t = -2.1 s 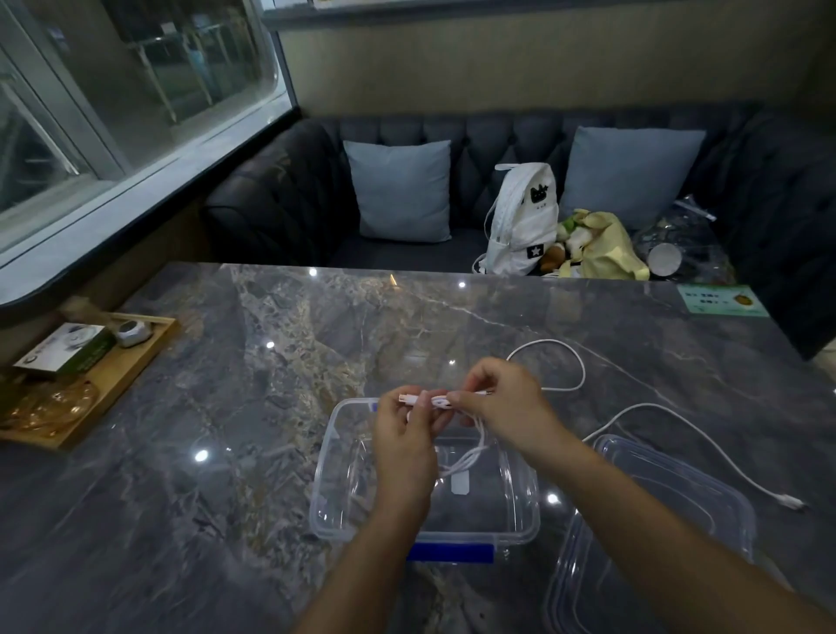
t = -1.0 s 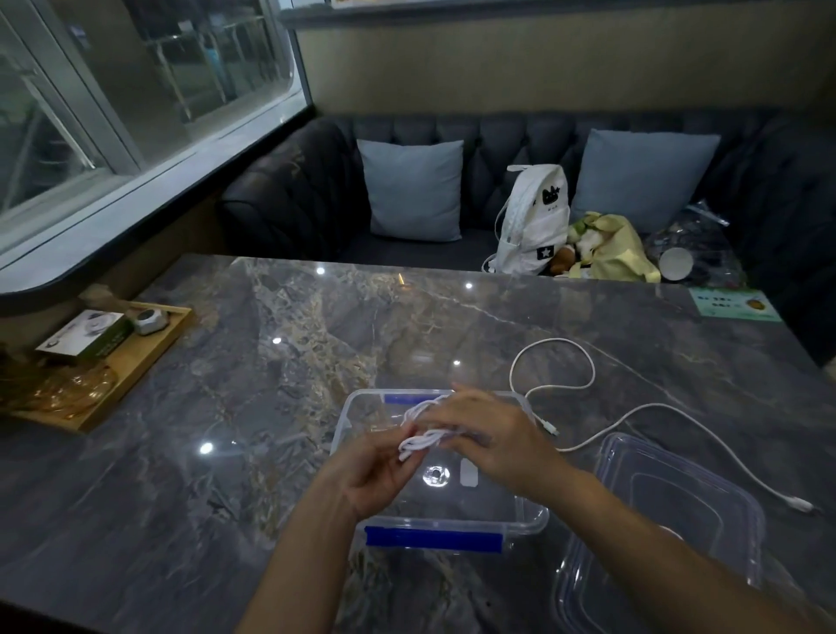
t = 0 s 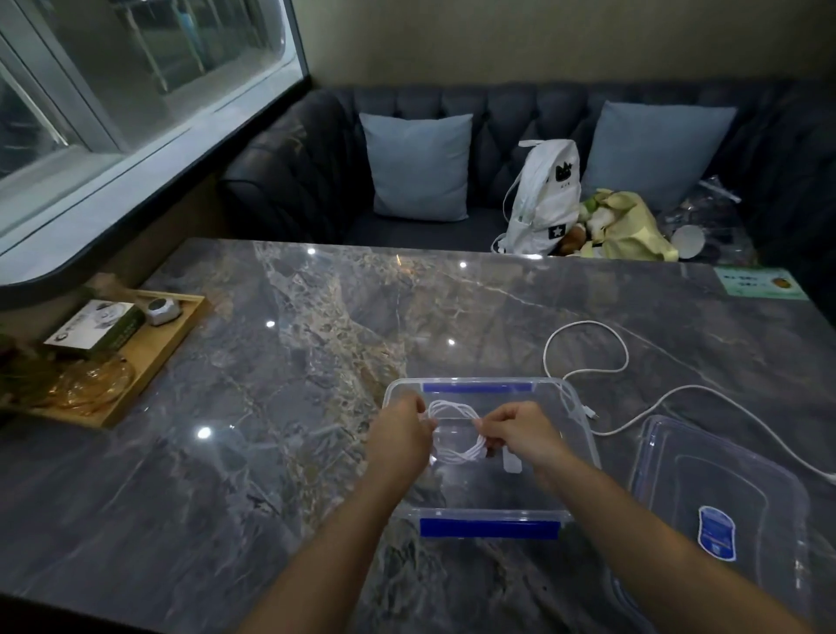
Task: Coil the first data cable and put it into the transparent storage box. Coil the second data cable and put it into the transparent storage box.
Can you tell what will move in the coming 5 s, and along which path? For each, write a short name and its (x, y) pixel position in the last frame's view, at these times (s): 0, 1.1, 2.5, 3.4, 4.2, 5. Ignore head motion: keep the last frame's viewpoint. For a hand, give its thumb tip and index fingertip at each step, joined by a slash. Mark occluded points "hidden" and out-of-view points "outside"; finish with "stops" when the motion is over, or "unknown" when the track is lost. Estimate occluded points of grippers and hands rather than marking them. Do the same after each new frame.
thicker white data cable: (624, 424) (624, 424) (599, 391) (630, 357) (612, 315) (588, 322)
left hand: (430, 410)/(425, 410) (430, 431)/(425, 424) (755, 410)/(746, 395) (801, 338)/(781, 340) (575, 251)/(598, 242) (556, 325)/(575, 332)
right hand: (470, 421)/(474, 429) (459, 429)/(462, 440) (780, 418)/(784, 414) (802, 353)/(799, 350) (645, 295)/(643, 299) (593, 282)/(588, 274)

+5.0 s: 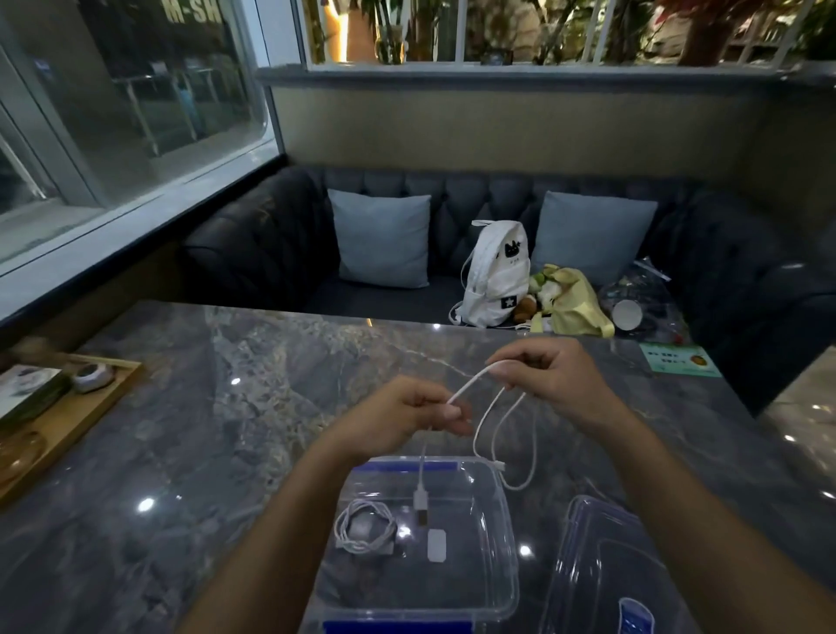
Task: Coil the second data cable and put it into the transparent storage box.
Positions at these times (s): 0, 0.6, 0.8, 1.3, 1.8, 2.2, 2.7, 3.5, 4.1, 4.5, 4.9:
thicker white data cable: (494, 405) (466, 327) (465, 325) (429, 289) (425, 249) (445, 342) (472, 398) (450, 376) (390, 373) (382, 428) (339, 439)
left hand: (456, 411)/(474, 418) (349, 331)/(357, 338) (448, 392)/(450, 373) (466, 274)/(476, 280) (415, 165)/(425, 163) (374, 281)/(420, 336) (448, 376)/(448, 408) (326, 357)/(313, 372) (228, 353)/(226, 370) (259, 356)/(266, 373) (341, 380)/(356, 414)
right hand: (488, 370)/(484, 363) (513, 355)/(510, 357) (477, 328)/(475, 332) (503, 383)/(488, 354) (457, 412)/(444, 419) (478, 350)/(464, 355) (486, 344)/(477, 374) (476, 365)/(474, 344) (432, 370)/(433, 377) (412, 422)/(400, 423) (329, 423)/(337, 411)

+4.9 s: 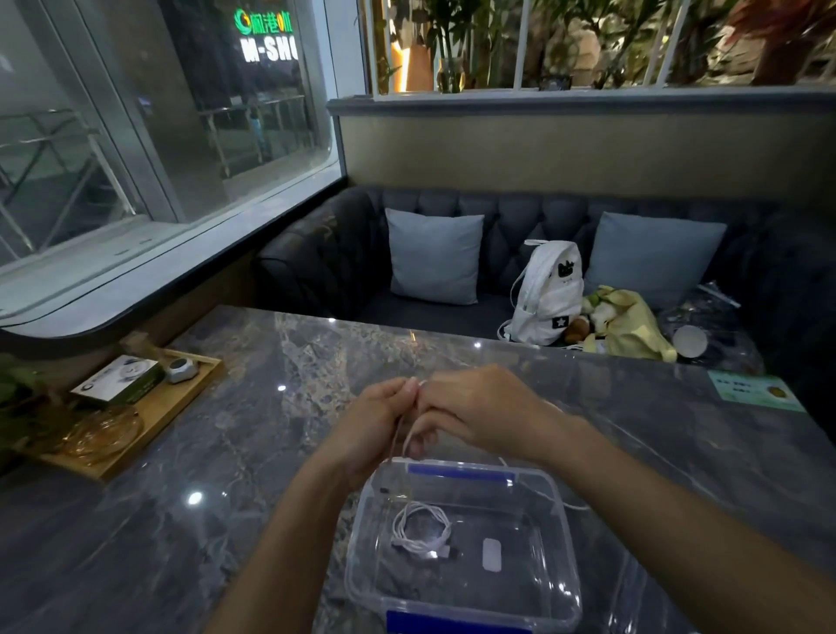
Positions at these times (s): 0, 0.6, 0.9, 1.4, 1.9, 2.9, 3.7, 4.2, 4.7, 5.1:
thicker white data cable: (418, 431) (466, 446) (443, 397) (396, 355) (409, 429) (452, 421) (445, 433) (435, 449) (435, 435) (426, 435)
left hand: (419, 379)/(434, 411) (437, 378)/(435, 415) (396, 353)/(382, 381) (311, 324)/(307, 347) (387, 363)/(400, 381) (443, 395)/(446, 418) (423, 387)/(436, 411) (429, 387)/(442, 432) (428, 388)/(415, 414) (417, 390)/(406, 415)
right hand: (412, 416)/(417, 406) (434, 397)/(443, 404) (494, 381)/(485, 360) (517, 398)/(507, 370) (452, 435)/(459, 440) (470, 373)/(471, 370) (452, 413)/(462, 431) (443, 410)/(457, 422) (458, 386)/(459, 403) (466, 390)/(464, 401)

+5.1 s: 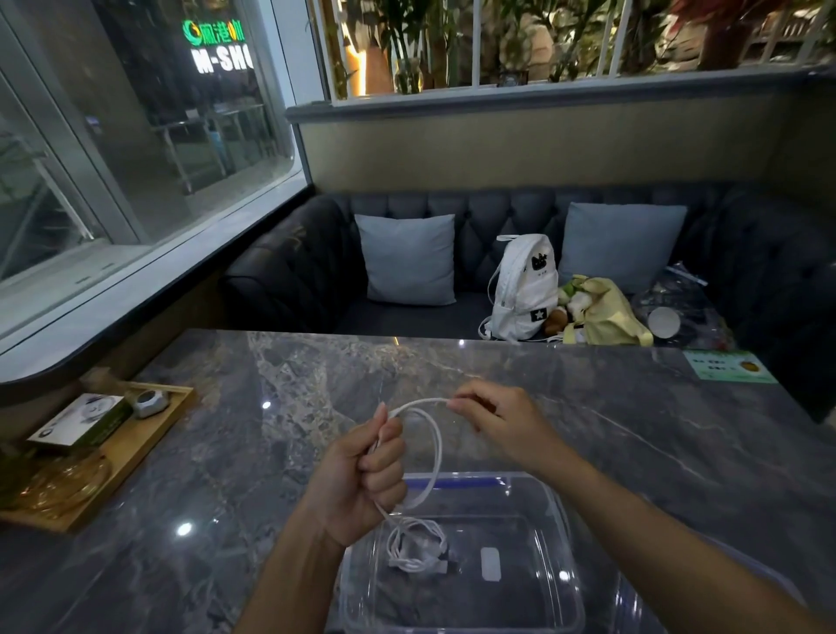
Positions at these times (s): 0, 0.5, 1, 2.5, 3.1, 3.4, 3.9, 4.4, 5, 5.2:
thicker white data cable: (410, 455) (348, 411) (405, 459) (392, 456) (390, 452) (392, 460) (415, 467) (355, 462) (386, 481) (389, 482)
left hand: (395, 411)/(386, 438) (312, 359)/(322, 382) (407, 405)/(429, 434) (381, 408)/(377, 431) (382, 410)/(381, 433) (382, 420)/(379, 442) (398, 419)/(392, 444) (340, 415)/(333, 437) (381, 430)/(378, 455) (387, 428)/(383, 454)
right hand: (448, 401)/(447, 413) (469, 465)/(463, 469) (425, 430)/(419, 431) (421, 445)/(420, 455) (424, 410)/(420, 417) (401, 425)/(406, 427) (402, 472)/(393, 438) (432, 449)/(430, 455) (395, 455)/(398, 473) (401, 455)/(402, 486)

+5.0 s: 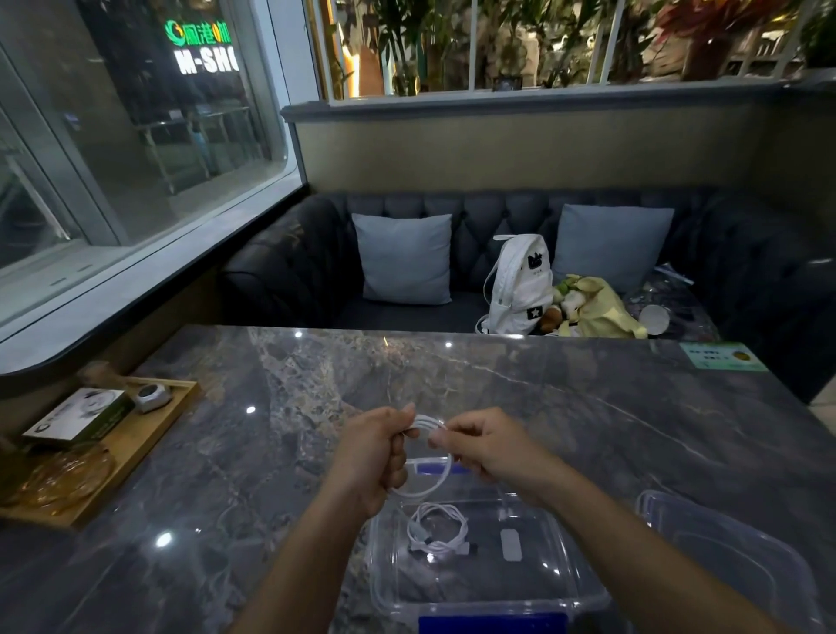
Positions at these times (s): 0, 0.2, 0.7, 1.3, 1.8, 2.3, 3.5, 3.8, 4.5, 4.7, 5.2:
thicker white data cable: (421, 456) (424, 456) (449, 472) (445, 472) (452, 458) (431, 432) (441, 440) (440, 450) (448, 452) (458, 445) (460, 462)
left hand: (412, 409)/(412, 431) (418, 406)/(417, 430) (422, 433)/(425, 461) (426, 454)/(407, 448) (442, 459)/(449, 450) (408, 451)/(425, 471) (405, 423)/(429, 446) (410, 419)/(440, 426) (422, 421)/(442, 437) (433, 417)/(457, 442) (437, 425)/(459, 451)
right hand: (430, 430)/(432, 449) (436, 430)/(439, 460) (448, 436)/(472, 469) (442, 437)/(465, 468) (450, 425)/(471, 453) (467, 424)/(460, 436) (446, 436)/(450, 448) (455, 453)/(467, 471) (462, 437)/(464, 446) (471, 418)/(467, 424) (468, 418)/(466, 433)

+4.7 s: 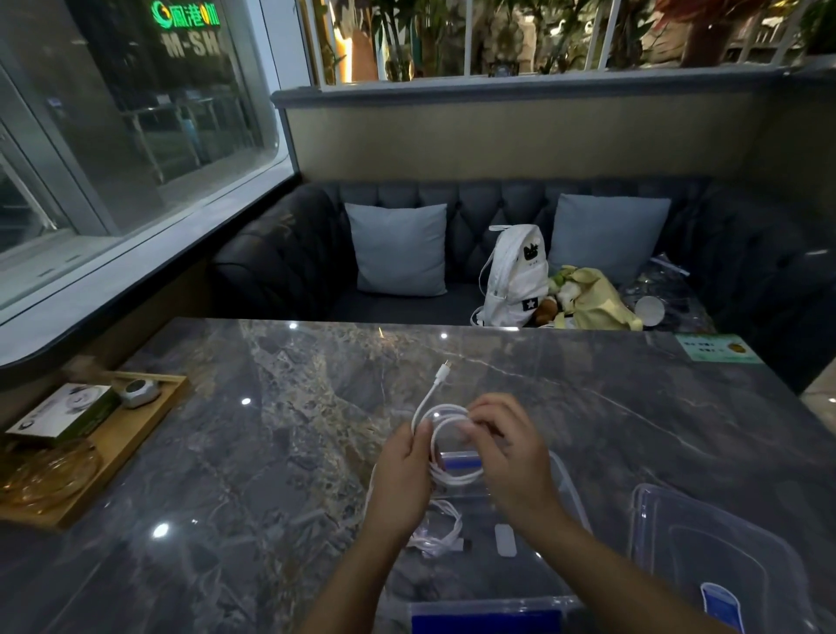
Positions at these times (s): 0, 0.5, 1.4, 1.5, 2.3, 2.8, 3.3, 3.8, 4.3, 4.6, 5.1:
thicker white data cable: (452, 443) (454, 460) (432, 463) (434, 469) (454, 482) (443, 474) (465, 494) (469, 511) (466, 510) (468, 491) (457, 486)
left hand: (426, 414)/(450, 440) (431, 423)/(453, 450) (383, 435)/(419, 444) (387, 436)/(420, 443) (431, 433)/(449, 457) (417, 449)/(425, 435) (450, 467)/(460, 493) (450, 484)/(474, 484) (450, 478)/(474, 488) (466, 467)/(473, 470) (450, 434)/(474, 457)
right hand: (465, 415)/(461, 422) (462, 417)/(460, 431) (449, 412)/(441, 435) (438, 431)/(430, 454) (443, 450)/(447, 464) (443, 435)/(436, 446) (448, 455)/(447, 462) (455, 481)/(435, 469) (458, 466)/(456, 473) (468, 446)/(469, 453) (452, 451)/(461, 453)

